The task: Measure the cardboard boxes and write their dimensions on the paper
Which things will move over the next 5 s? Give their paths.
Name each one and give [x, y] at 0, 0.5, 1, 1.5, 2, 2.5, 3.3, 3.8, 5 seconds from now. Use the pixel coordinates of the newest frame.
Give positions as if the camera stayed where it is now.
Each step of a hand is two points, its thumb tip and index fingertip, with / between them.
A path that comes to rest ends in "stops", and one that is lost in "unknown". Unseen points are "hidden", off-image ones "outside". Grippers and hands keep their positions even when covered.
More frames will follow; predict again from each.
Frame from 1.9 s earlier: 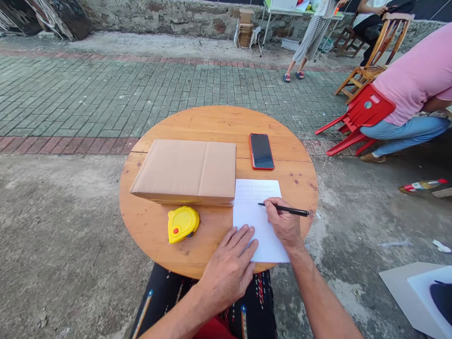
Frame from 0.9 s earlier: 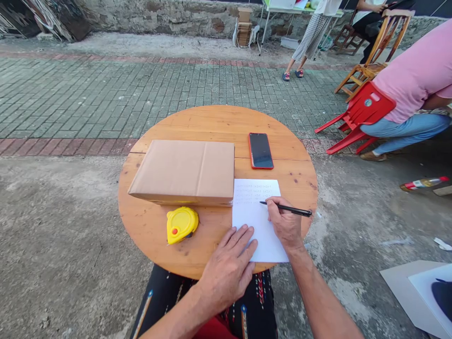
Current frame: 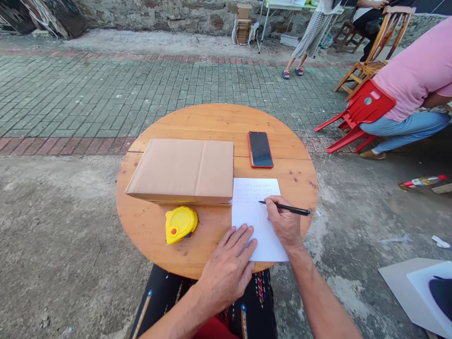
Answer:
black pen: [285, 207] [288, 207] [288, 206] [289, 208] [297, 203] [290, 202] [271, 213] [281, 208] [275, 213]
white paper pad: [258, 219] [258, 219] [258, 219] [258, 219] [258, 219] [258, 219] [258, 219] [258, 219] [268, 221]
left hand: [249, 261]/[259, 244] [249, 261]/[258, 243] [250, 261]/[259, 243] [250, 261]/[259, 243] [252, 261]/[260, 245] [267, 258]/[275, 241] [273, 265]/[276, 241] [279, 255]/[284, 233] [155, 273]/[148, 251]
right hand: [269, 200]/[265, 203] [272, 200]/[268, 203] [272, 200]/[268, 203] [272, 200]/[268, 205] [281, 193]/[277, 195] [280, 197]/[275, 192] [282, 211]/[265, 200] [280, 206]/[271, 193] [294, 203]/[288, 192]

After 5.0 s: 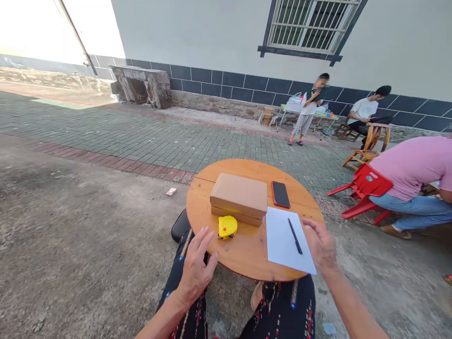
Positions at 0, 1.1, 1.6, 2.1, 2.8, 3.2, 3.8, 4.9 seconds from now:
left hand: [212, 251]/[214, 233] [210, 208]/[211, 201] [208, 209]/[211, 203] [209, 208]/[213, 202] [210, 206]/[215, 201] [211, 207]/[216, 202] [211, 206]/[217, 205] [219, 205]/[221, 198]
right hand: [307, 226]/[302, 222] [282, 211]/[284, 206] unknown

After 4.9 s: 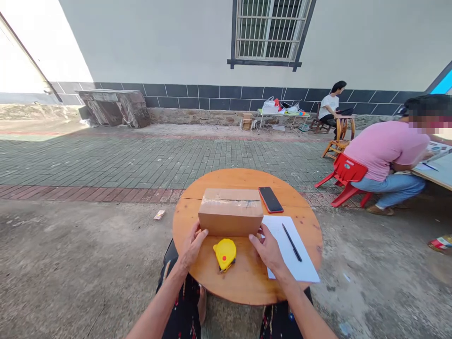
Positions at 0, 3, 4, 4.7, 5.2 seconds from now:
yellow tape measure: [225, 253] [294, 330] [270, 190] stops
left hand: [206, 229]/[208, 219] [203, 279]/[194, 295] [208, 193]/[201, 197] [210, 191]/[201, 200] [212, 193]/[202, 199]
right hand: [252, 235]/[252, 224] outside/[286, 315] [270, 192]/[269, 185] [272, 196]/[271, 188] [272, 197]/[270, 188]

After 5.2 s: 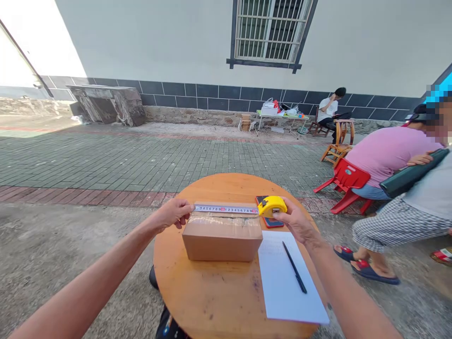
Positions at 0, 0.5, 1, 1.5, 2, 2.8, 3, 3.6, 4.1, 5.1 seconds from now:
yellow tape measure: [273, 207] [272, 207] [273, 266] [254, 278] [242, 285] [249, 267] [250, 261] [251, 265] [251, 265] [265, 289]
left hand: [200, 208]/[189, 216] [198, 206]/[187, 212] [225, 189]/[217, 192] [242, 203]/[236, 204] [241, 205]/[238, 209] [244, 205]/[238, 208] [239, 202]/[237, 201] [235, 201]/[233, 197] [234, 200]/[232, 196] [189, 265]/[194, 262]
right hand: [273, 214]/[271, 202] [272, 214]/[271, 201] [265, 269]/[276, 238] [245, 282]/[261, 250] [235, 291]/[253, 258] [237, 282]/[256, 251] [240, 274]/[256, 244] [244, 282]/[245, 246] [245, 282]/[246, 246] [269, 300]/[258, 275]

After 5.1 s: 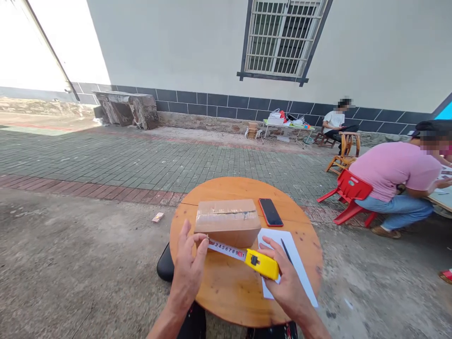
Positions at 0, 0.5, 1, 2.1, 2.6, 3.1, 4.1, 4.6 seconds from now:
brown cardboard box: [227, 222] [226, 223] [223, 231] stops
yellow tape measure: [262, 264] [252, 259] [254, 258] [241, 260] [237, 268] [235, 263] [233, 280] [233, 280]
left hand: [204, 240]/[207, 241] [210, 250]/[211, 254] [207, 237]/[210, 242] [225, 205]/[224, 211] [223, 205]/[222, 212] [227, 203]/[224, 210] [198, 305]/[200, 283] [201, 279]/[194, 258]
right hand: [265, 275]/[257, 255] [263, 274]/[247, 256] [260, 273]/[246, 250] [231, 259]/[241, 243] [230, 273]/[242, 249] [230, 278]/[239, 246] [242, 301]/[228, 272] [244, 295]/[240, 268]

